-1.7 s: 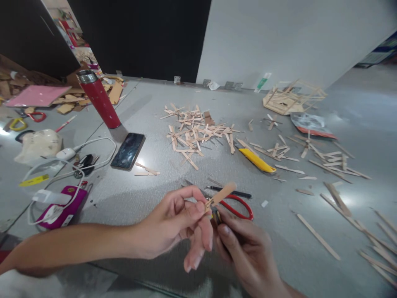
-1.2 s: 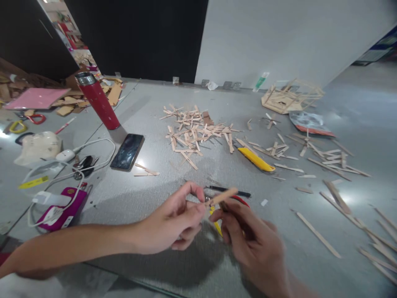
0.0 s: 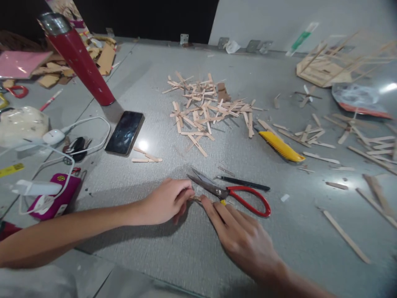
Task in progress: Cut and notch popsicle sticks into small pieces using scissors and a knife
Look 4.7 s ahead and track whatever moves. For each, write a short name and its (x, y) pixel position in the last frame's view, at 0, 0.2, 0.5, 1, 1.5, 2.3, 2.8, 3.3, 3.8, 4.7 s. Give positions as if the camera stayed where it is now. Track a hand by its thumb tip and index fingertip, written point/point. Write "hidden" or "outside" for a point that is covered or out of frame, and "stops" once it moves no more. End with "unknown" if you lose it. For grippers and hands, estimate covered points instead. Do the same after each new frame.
notched wooden popsicle stick: (196, 199) (197, 199) (197, 198) (198, 198) (197, 197) (199, 195) (199, 197) (214, 194) (209, 193) (197, 196)
slim dark metal knife: hidden hidden hidden hidden hidden hidden hidden (255, 219) (233, 219) hidden
left hand: (194, 190)/(186, 205) (195, 191)/(186, 204) (194, 192)/(186, 205) (196, 192)/(186, 204) (198, 196)/(188, 204) (198, 195)/(188, 202) (198, 197)/(188, 202) (215, 195)/(201, 207) (203, 194)/(197, 211) (198, 194)/(187, 206)
right hand: (222, 215)/(205, 199) (221, 214)/(205, 199) (220, 214)/(204, 198) (220, 213)/(204, 198) (220, 213)/(204, 196) (220, 211)/(206, 192) (220, 210)/(205, 193) (246, 209)/(236, 192) (236, 226)/(219, 203) (217, 211)/(205, 195)

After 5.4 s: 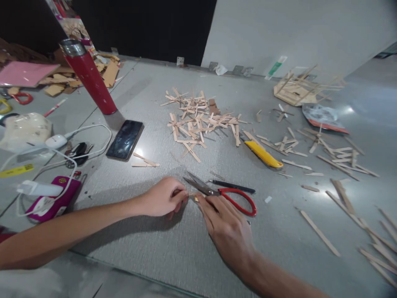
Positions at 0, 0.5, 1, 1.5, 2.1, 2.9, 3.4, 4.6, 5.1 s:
notched wooden popsicle stick: (194, 198) (194, 198) (194, 198) (194, 197) (220, 188) (225, 209) (236, 211) (213, 195) (213, 195)
slim dark metal knife: hidden hidden hidden hidden (291, 209) (328, 233) (356, 249) (265, 227) (264, 228)
left hand: (191, 195)/(181, 208) (188, 195)/(182, 208) (189, 195)/(181, 209) (190, 193)/(184, 205) (204, 192)/(218, 188) (264, 249)/(233, 222) (244, 219)/(229, 212) (200, 190)/(206, 201) (197, 191)/(208, 197)
right hand: (206, 206)/(197, 196) (203, 203)/(194, 199) (201, 201)/(195, 202) (205, 201)/(199, 205) (241, 193)/(231, 186) (249, 210)/(239, 206) (253, 214)/(251, 216) (225, 204)/(218, 201) (223, 204)/(219, 202)

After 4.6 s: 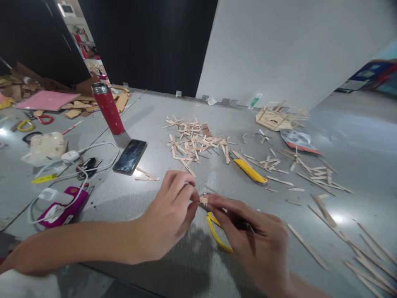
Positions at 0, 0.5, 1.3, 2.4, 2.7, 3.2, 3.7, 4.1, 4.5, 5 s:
notched wooden popsicle stick: (203, 199) (203, 199) (201, 201) (204, 191) (204, 192) (208, 193) (205, 198) (207, 197) (205, 203) (203, 199)
slim dark metal knife: (242, 223) (241, 224) (235, 220) (251, 209) (266, 210) (263, 211) (262, 240) (265, 211) (240, 229) (229, 225)
left hand: (194, 196)/(198, 204) (192, 196)/(199, 199) (187, 201)/(192, 203) (186, 179)/(183, 182) (185, 173)/(188, 173) (196, 192)/(198, 197) (199, 188)/(201, 198) (199, 194)/(199, 207) (206, 203)/(208, 217) (203, 194)/(200, 220)
right hand: (213, 208)/(207, 204) (212, 208)/(208, 205) (209, 205)/(203, 203) (214, 194)/(213, 194) (222, 194)/(222, 195) (219, 197)/(219, 197) (225, 212)/(221, 205) (226, 200)/(229, 183) (216, 210)/(208, 208) (213, 211)/(201, 207)

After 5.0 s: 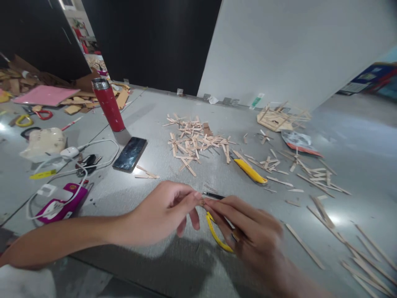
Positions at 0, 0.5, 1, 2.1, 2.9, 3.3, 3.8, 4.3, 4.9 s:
notched wooden popsicle stick: (204, 198) (204, 205) (209, 201) (202, 199) (185, 206) stops
slim dark metal knife: (230, 224) (242, 219) (255, 213) hidden hidden hidden hidden hidden hidden
left hand: (205, 193)/(200, 219) (203, 194)/(202, 219) (205, 192)/(208, 211) (200, 195)/(206, 210) (181, 201)/(179, 210) stops
right hand: (214, 210)/(202, 206) (222, 204)/(213, 211) (220, 197)/(217, 205) (228, 219)/(206, 204) (200, 214)/(191, 207) stops

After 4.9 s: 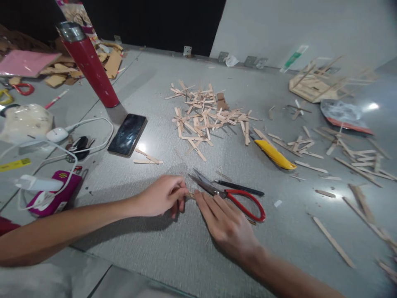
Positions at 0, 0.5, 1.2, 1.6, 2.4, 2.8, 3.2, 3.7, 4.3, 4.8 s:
notched wooden popsicle stick: (191, 195) (191, 195) (192, 192) (193, 186) stops
slim dark metal knife: hidden hidden hidden (207, 204) (206, 206) (207, 208) (209, 208) (206, 207) (209, 213) (209, 216)
left hand: (190, 189)/(185, 198) (192, 189)/(184, 198) (192, 187)/(184, 197) (187, 185)/(183, 199) (187, 186)/(181, 204) (187, 185)/(180, 204) (185, 184)/(181, 200) stops
right hand: (207, 208)/(196, 194) (204, 207)/(196, 196) (209, 204)/(197, 193) (202, 200)/(200, 197) (199, 200)/(195, 204) (198, 200)/(193, 205) (200, 201)/(196, 205) (197, 195)/(196, 195) (195, 191)/(196, 197) (196, 192)/(195, 198)

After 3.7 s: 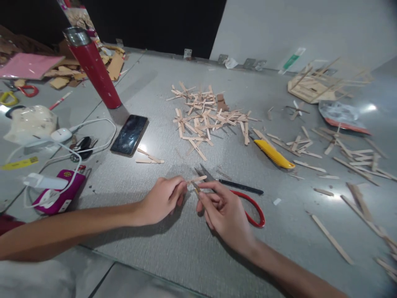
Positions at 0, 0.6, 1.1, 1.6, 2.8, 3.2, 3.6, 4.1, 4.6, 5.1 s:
slim dark metal knife: (207, 204) (209, 211) (209, 213) (210, 214) (210, 213) (215, 200) (213, 200) hidden hidden hidden
left hand: (185, 183)/(182, 198) (188, 186)/(182, 200) (186, 187)/(180, 200) (186, 186)/(181, 199) (188, 186)/(181, 199) (192, 191)/(184, 201) (186, 188)/(184, 175) (187, 175)/(183, 184) (194, 182)/(185, 184) (189, 178)/(175, 191)
right hand: (198, 193)/(197, 193) (196, 189)/(197, 195) (197, 190)/(196, 197) (196, 188)/(195, 196) (196, 188)/(195, 195) (204, 195)/(196, 192) (206, 194)/(193, 187) (205, 197)/(193, 185) (209, 202)/(194, 185) (213, 203)/(196, 185)

